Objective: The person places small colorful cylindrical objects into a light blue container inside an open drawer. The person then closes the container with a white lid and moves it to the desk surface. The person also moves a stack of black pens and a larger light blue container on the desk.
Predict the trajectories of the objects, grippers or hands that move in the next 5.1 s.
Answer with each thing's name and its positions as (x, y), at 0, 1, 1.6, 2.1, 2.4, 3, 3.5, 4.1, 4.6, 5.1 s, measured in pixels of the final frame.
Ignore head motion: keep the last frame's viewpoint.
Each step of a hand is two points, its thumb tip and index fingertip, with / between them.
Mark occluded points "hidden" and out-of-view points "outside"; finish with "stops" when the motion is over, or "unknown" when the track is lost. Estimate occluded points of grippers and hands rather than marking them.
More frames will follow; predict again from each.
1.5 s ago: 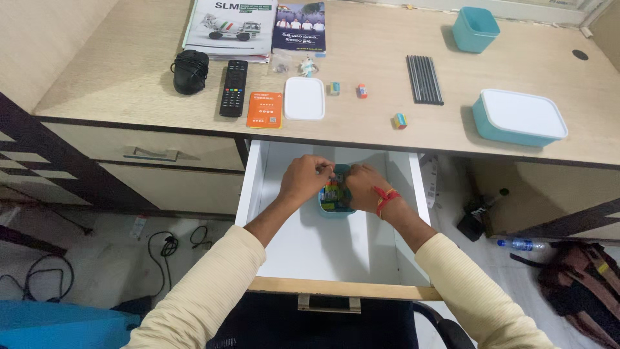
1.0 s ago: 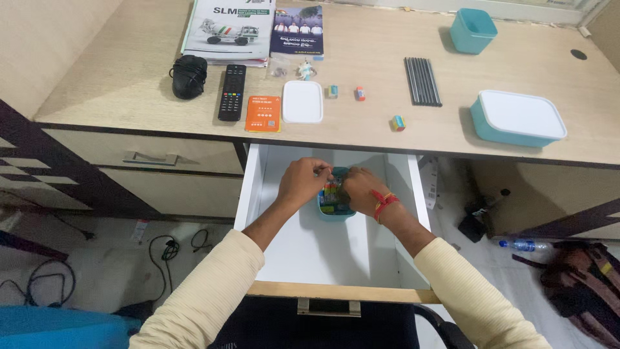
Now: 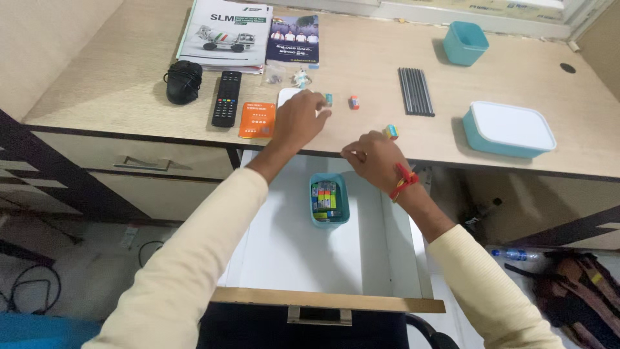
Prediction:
orange and blue battery bundle: (354, 102) (354, 102) (354, 102) (355, 102) (358, 103) (373, 119) (352, 148) (326, 180) (319, 188) (321, 188)
green and yellow battery bundle: (328, 100) (333, 106) (338, 118) hidden hidden hidden (336, 118) stops
left hand: (330, 112)/(324, 106) (334, 113)/(330, 103) (341, 126)/(337, 115) (357, 115)/(348, 96) (360, 109)/(356, 102) (374, 128)/(375, 93) (352, 158)/(353, 122) (325, 167)/(327, 185) (321, 179)/(320, 195) (306, 178)/(302, 183)
right hand: (347, 155)/(347, 155) (353, 150)/(349, 151) (351, 155)/(350, 153) (365, 157)/(361, 156) (371, 155)/(367, 153) (373, 139)/(382, 113) (356, 158)/(357, 143) (329, 188)/(328, 170) (326, 191)/(322, 184) (327, 194)/(324, 195)

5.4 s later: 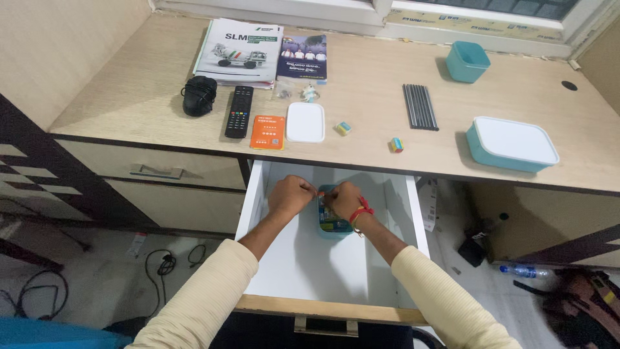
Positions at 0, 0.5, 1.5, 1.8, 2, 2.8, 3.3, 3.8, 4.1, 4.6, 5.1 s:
green and yellow battery bundle: (343, 129) (343, 129) (343, 129) (343, 129) (343, 129) (349, 129) (352, 134) (350, 143) (348, 148) (345, 172) (333, 204)
left hand: (315, 192)/(314, 194) (314, 194)/(315, 194) (316, 191)/(313, 194) (320, 188)/(319, 184) (329, 177)/(328, 176) (359, 141)/(336, 133) (358, 143)/(347, 133) (355, 152)/(345, 141) (351, 156)/(344, 142) (344, 185)/(346, 161) (327, 204)/(337, 185)
right hand: (326, 199)/(328, 199) (324, 201)/(322, 192) (328, 200)/(322, 199) (328, 191)/(325, 191) (334, 181)/(334, 178) (377, 160)/(376, 156) (377, 159)/(376, 156) (368, 163)/(367, 157) (363, 163)/(361, 156) (351, 171)/(348, 170) (341, 204)/(339, 201)

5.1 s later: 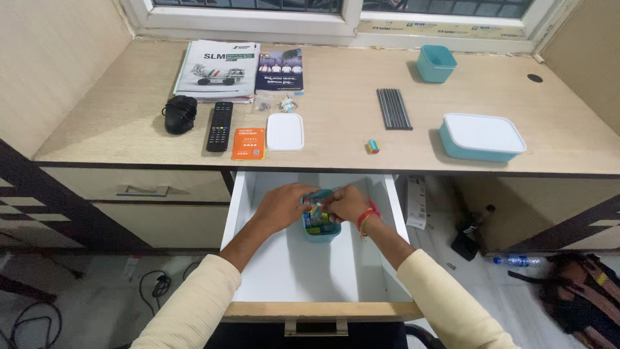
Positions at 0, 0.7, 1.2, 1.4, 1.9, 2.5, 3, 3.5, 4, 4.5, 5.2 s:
bunch of black pens: (394, 109) (394, 109) (394, 109) (394, 109) (394, 109) (394, 109) (394, 109) (394, 109) (394, 109) (390, 104) (373, 96)
left hand: (309, 209)/(318, 190) (298, 201)/(298, 198) (301, 202)/(300, 202) (300, 203)/(300, 201) (300, 204)/(303, 191) (301, 205)/(303, 194) (301, 203)/(303, 194) (301, 203)/(302, 195) (345, 145)/(343, 144) (384, 122)/(385, 105) (364, 116)/(364, 105)
right hand: (324, 208)/(323, 206) (323, 212)/(314, 211) (314, 211)/(313, 208) (315, 213)/(313, 210) (318, 222)/(310, 210) (320, 222)/(311, 211) (329, 184)/(328, 179) (384, 151)/(380, 132) (408, 107)/(411, 99) (394, 115)/(394, 99) (369, 126)/(367, 107)

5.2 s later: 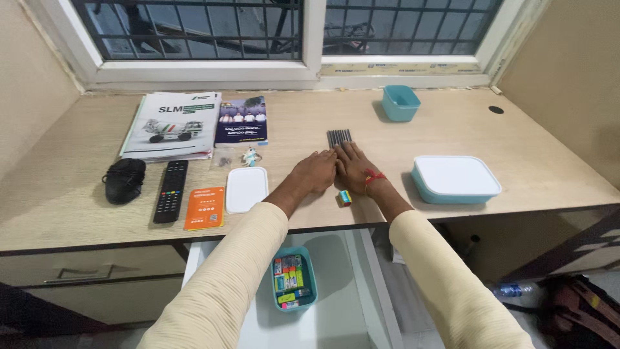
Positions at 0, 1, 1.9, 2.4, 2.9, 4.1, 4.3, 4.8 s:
bunch of black pens: (340, 145) (299, 135) (299, 133) (299, 134) (299, 134) (295, 153) stops
left hand: (333, 167)/(332, 154) (290, 159)/(292, 146) (291, 156)/(293, 145) (290, 155)/(293, 146) (289, 155)/(290, 145) (289, 218)/(302, 196) (296, 249)/(302, 244) (285, 254)/(285, 258)
right hand: (339, 175)/(336, 154) (295, 154)/(297, 140) (295, 152)/(296, 137) (297, 153)/(297, 138) (296, 153)/(296, 137) (344, 192)/(340, 185) (349, 206)/(346, 194) (352, 219)/(348, 195)

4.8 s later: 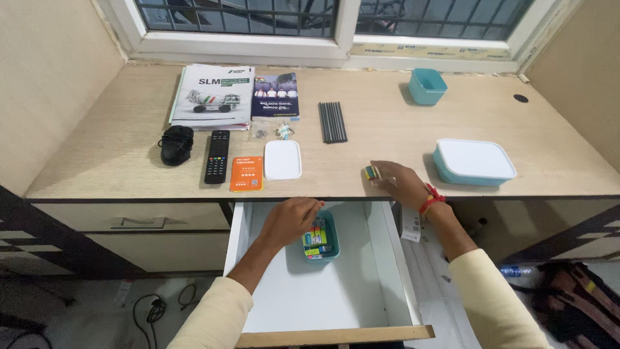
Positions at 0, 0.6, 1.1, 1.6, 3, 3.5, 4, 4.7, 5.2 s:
small white lid: (283, 159) (283, 159) (283, 159) (283, 159) (283, 159) (283, 159) (295, 174) (346, 200) (338, 232)
multicolored battery bundle: (372, 173) (371, 174) (346, 189) (322, 224) hidden hidden hidden hidden hidden
left hand: (319, 206)/(318, 210) (316, 202)/(312, 212) (307, 199)/(307, 207) (306, 202)/(299, 214) (313, 199)/(307, 200) (308, 195)/(291, 170) (303, 200)/(307, 194) (316, 213)/(320, 207) (315, 211)/(321, 204)
right hand: (376, 183)/(373, 163) (373, 178)/(370, 166) (347, 197)/(346, 180) (321, 230)/(319, 219) (324, 225)/(312, 214) (324, 220)/(324, 218) (336, 216)/(331, 213) (361, 191)/(345, 201) (353, 230)/(351, 234)

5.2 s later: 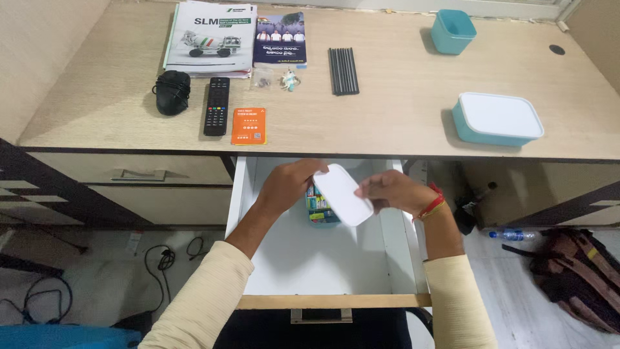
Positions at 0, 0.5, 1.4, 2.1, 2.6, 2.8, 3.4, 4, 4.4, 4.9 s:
small white lid: (343, 194) (340, 195) (340, 192) (322, 197) (322, 196) (321, 197) (323, 194) (328, 191) stops
left hand: (319, 170)/(326, 164) (310, 178)/(314, 172) (293, 196)/(286, 201) (300, 181)/(294, 187) (300, 185)/(297, 187) (300, 185)/(297, 188) (315, 213)/(313, 170) (315, 219)/(317, 176) stops
right hand: (359, 191)/(356, 196) (356, 198)/(359, 195) (355, 177)/(349, 174) (334, 177)/(324, 179) (332, 177)/(326, 178) (331, 178)/(325, 178) (347, 189)/(346, 179) (346, 208)/(342, 180) (345, 209)/(344, 188) (345, 207)/(341, 185)

